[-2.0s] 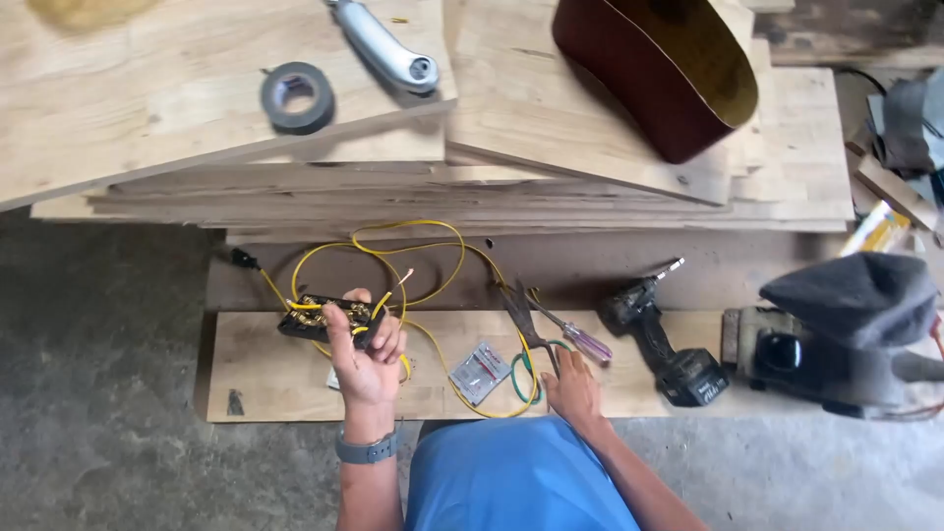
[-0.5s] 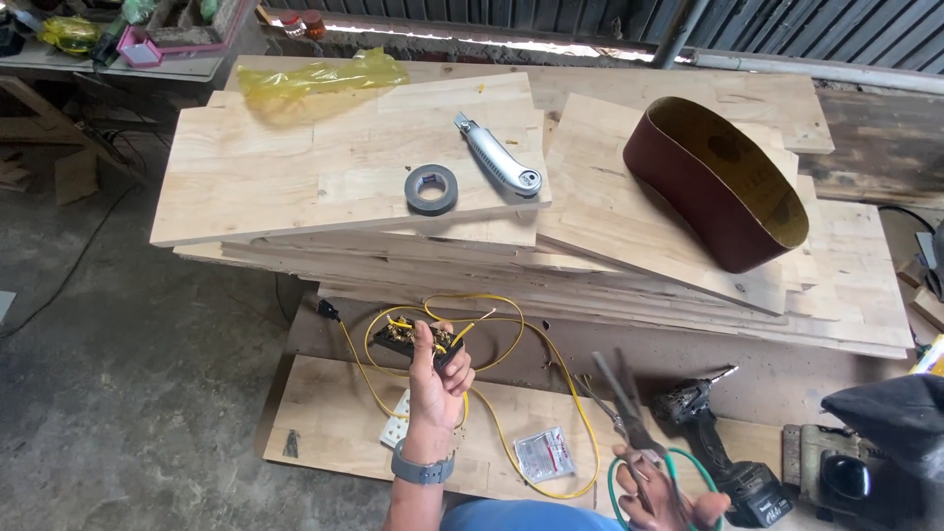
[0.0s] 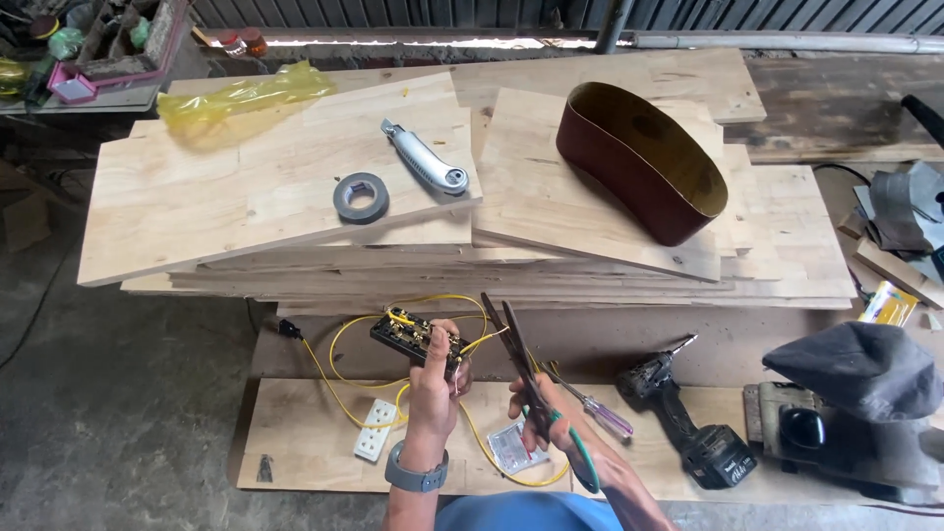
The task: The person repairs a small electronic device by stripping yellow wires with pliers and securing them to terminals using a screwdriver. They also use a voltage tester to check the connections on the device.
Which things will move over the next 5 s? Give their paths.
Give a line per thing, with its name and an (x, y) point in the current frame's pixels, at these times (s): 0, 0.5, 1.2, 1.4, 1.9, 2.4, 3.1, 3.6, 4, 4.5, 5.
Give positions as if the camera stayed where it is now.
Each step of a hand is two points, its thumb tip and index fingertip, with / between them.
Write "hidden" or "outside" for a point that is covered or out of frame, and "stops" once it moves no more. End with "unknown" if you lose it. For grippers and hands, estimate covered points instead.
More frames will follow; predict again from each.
black socket block with yellow wires: (416, 339) (428, 344) (431, 343) (431, 342) (434, 345) (435, 346) (434, 346) (435, 345) stops
left hand: (437, 331)/(457, 340) (452, 335)/(468, 343) (454, 336)/(470, 342) (453, 337)/(469, 341) (458, 336)/(470, 350) (458, 338)/(472, 351) (457, 339)/(471, 351) (459, 339)/(472, 352) (457, 337)/(471, 349) stops
right hand: (562, 422)/(508, 391) (562, 417)/(507, 391) (563, 412)/(507, 391) (567, 412)/(510, 387) (563, 414)/(511, 390) (564, 415)/(510, 392) (563, 413)/(508, 392) (568, 410)/(515, 401) (563, 406)/(518, 410) (579, 416)/(512, 405) (563, 408)/(521, 407)

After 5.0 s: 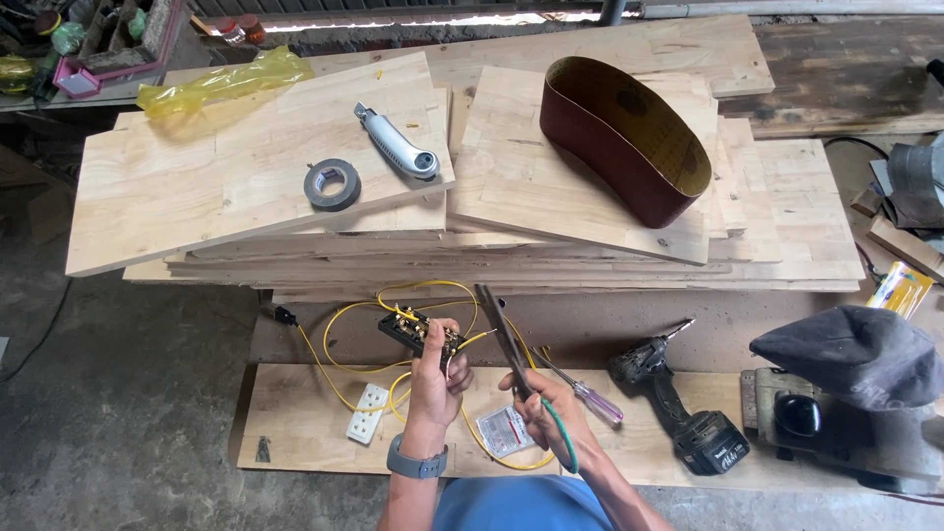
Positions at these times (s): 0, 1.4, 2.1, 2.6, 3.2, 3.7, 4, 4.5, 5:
black socket block with yellow wires: (420, 333) (473, 374) (525, 416) (554, 424) (564, 435) (584, 461) (584, 461) (573, 451) (570, 470)
green-handled scissors: (525, 383) (580, 369) stops
left hand: (433, 325)/(457, 332) (472, 368)/(504, 351) (506, 378)/(540, 368) (529, 378)/(537, 381) (543, 385)/(535, 353) (560, 397)/(560, 390) (552, 393)/(555, 393) (544, 392)/(538, 401) (534, 405)/(544, 402)
right hand: (536, 395)/(501, 393) (519, 364)/(518, 369) (536, 388)/(536, 405) (561, 399)/(553, 416) (563, 383)/(558, 410) (567, 395)/(577, 415) (562, 400)/(574, 418) (554, 391)/(564, 413) (552, 406)/(562, 425)

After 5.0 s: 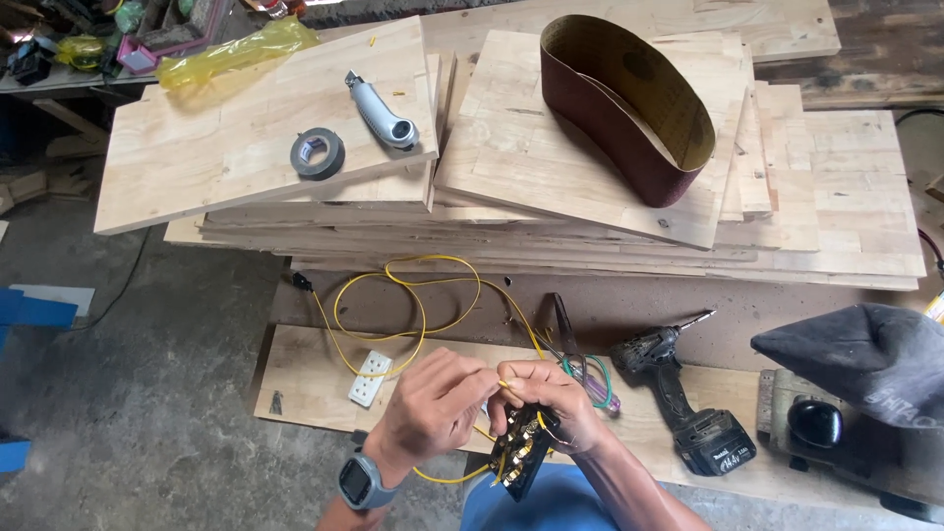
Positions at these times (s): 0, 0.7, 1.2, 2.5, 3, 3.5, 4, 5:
black socket block with yellow wires: (522, 450) (517, 418) (511, 411) (450, 344) (455, 346) (449, 338) (433, 355) (445, 326)
left hand: (484, 381)/(495, 380) (493, 359)/(473, 379) (488, 364)/(474, 380) (408, 336)/(464, 330) (419, 337)/(473, 331) (406, 341)/(464, 320) (410, 368)/(441, 325) (406, 324)/(458, 304)
right hand: (510, 384)/(524, 405) (508, 371)/(513, 393) (503, 379)/(507, 398) (496, 358)/(489, 360) (501, 345)/(497, 358) (488, 355)/(488, 353) (480, 333)/(488, 342) (501, 334)/(495, 332)

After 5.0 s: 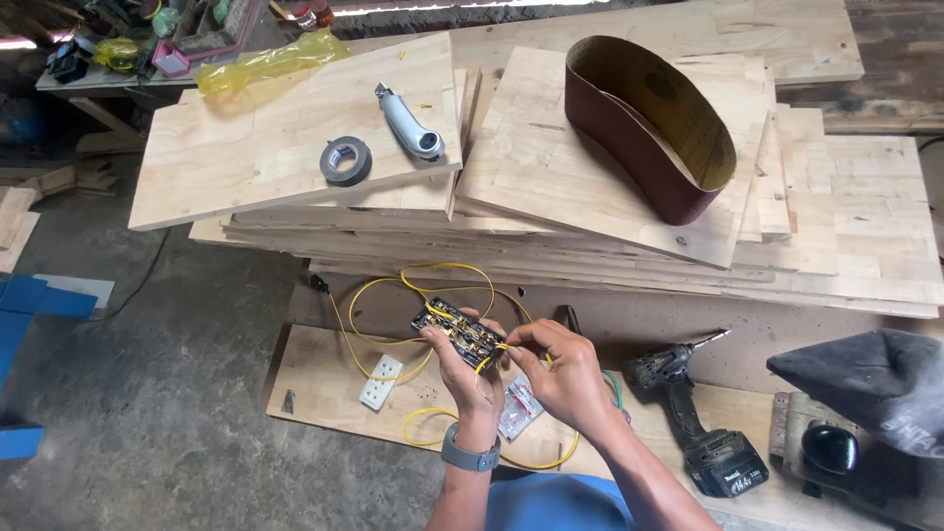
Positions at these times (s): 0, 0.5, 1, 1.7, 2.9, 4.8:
black socket block with yellow wires: (459, 333) (470, 329) (474, 328) (473, 337) (445, 355) (398, 365)
screwdriver with clear purple handle: (605, 405) (605, 405) (605, 405) (605, 405) (605, 405) (629, 422)
left hand: (421, 330)/(472, 313) (433, 326)/(487, 309) (439, 324)/(492, 311) (441, 348)/(490, 318) (404, 357)/(463, 339) (369, 367)/(421, 356)
right hand: (514, 345)/(508, 342) (524, 351)/(520, 347) (528, 348)/(522, 344) (525, 354)/(521, 351) (519, 380)/(515, 339) (736, 448)/(751, 425)

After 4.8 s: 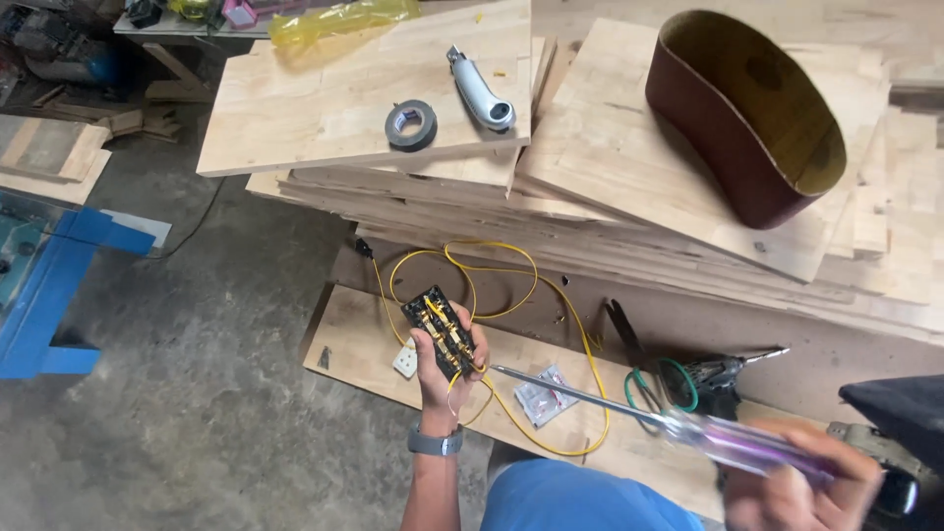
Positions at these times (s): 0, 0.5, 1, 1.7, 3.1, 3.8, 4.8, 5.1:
black socket block with yellow wires: (441, 333) (444, 335) (441, 339) (495, 346) (464, 362) (398, 361) (452, 363) (457, 360)
screwdriver with clear purple handle: (671, 425) (630, 381) (627, 354) (544, 369) (533, 354) (460, 350) (510, 362) (511, 357)
left hand: (414, 331)/(464, 328) (419, 335)/(470, 330) (414, 340)/(472, 332) (471, 325)/(538, 353) (432, 343)/(498, 329) (364, 352)/(416, 333) (417, 346)/(475, 345) (431, 353)/(482, 338)
right hand: (788, 470)/(808, 448) (722, 404)/(731, 381) (705, 370)/(708, 357) (554, 382)/(547, 383) (570, 361)/(545, 358) (541, 389)/(502, 353) (561, 375)/(547, 380) (573, 371)/(547, 356)

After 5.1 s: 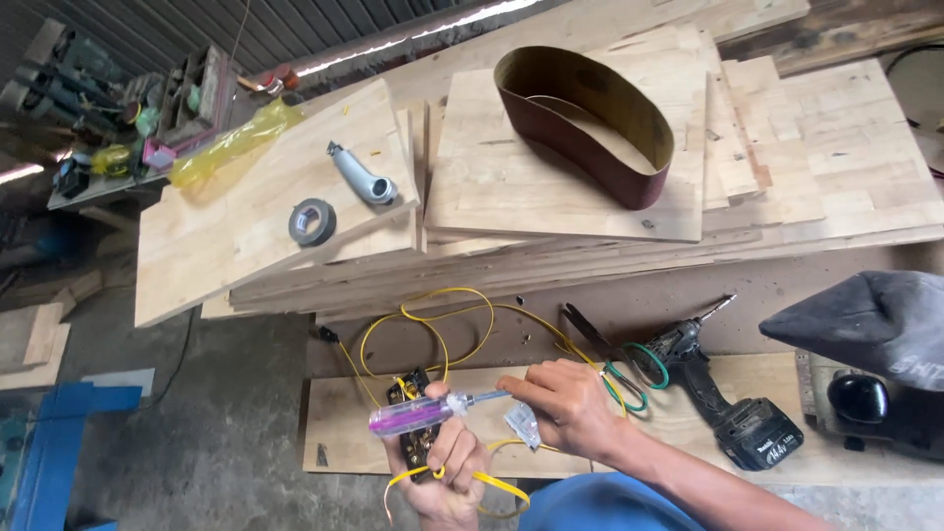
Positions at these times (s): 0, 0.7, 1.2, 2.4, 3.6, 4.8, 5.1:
black socket block with yellow wires: (415, 423) (501, 366) (518, 350) (418, 430) (406, 398) (418, 413) (427, 412)
screwdriver with clear purple handle: (462, 403) (521, 357) (538, 339) (522, 321) (611, 337) (511, 411) (496, 396)
left hand: (388, 426)/(432, 393) (470, 354)/(532, 340) (491, 329)/(534, 334) (386, 434)/(437, 391) (381, 399)/(439, 356) (385, 420)/(439, 382) (400, 416)/(444, 387)
right hand: (530, 393)/(501, 388) (536, 361)/(530, 359) (547, 353)/(540, 300) (512, 330)/(518, 311) (634, 347)/(636, 313) (474, 422)/(479, 428) (465, 427)/(484, 423)

